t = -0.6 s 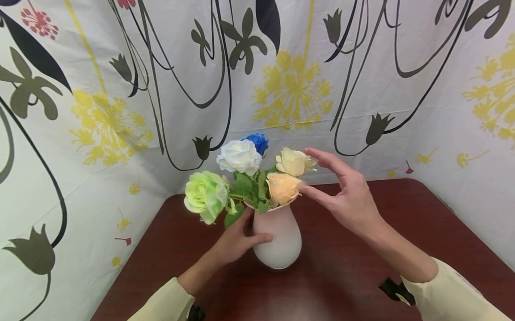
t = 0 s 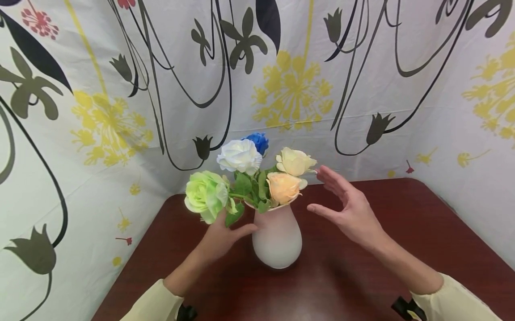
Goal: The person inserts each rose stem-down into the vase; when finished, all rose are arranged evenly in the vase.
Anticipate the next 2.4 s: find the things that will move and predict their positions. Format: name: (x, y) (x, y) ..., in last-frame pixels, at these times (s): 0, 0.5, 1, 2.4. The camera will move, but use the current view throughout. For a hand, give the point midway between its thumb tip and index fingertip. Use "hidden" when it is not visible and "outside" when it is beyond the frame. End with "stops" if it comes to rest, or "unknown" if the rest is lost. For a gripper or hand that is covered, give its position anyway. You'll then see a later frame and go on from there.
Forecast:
light green rose: (207, 195) (207, 195) (208, 195) (226, 195)
left hand: (255, 205) (240, 206) (231, 205) (250, 197)
right hand: (319, 187) (300, 207) (286, 217) (284, 217)

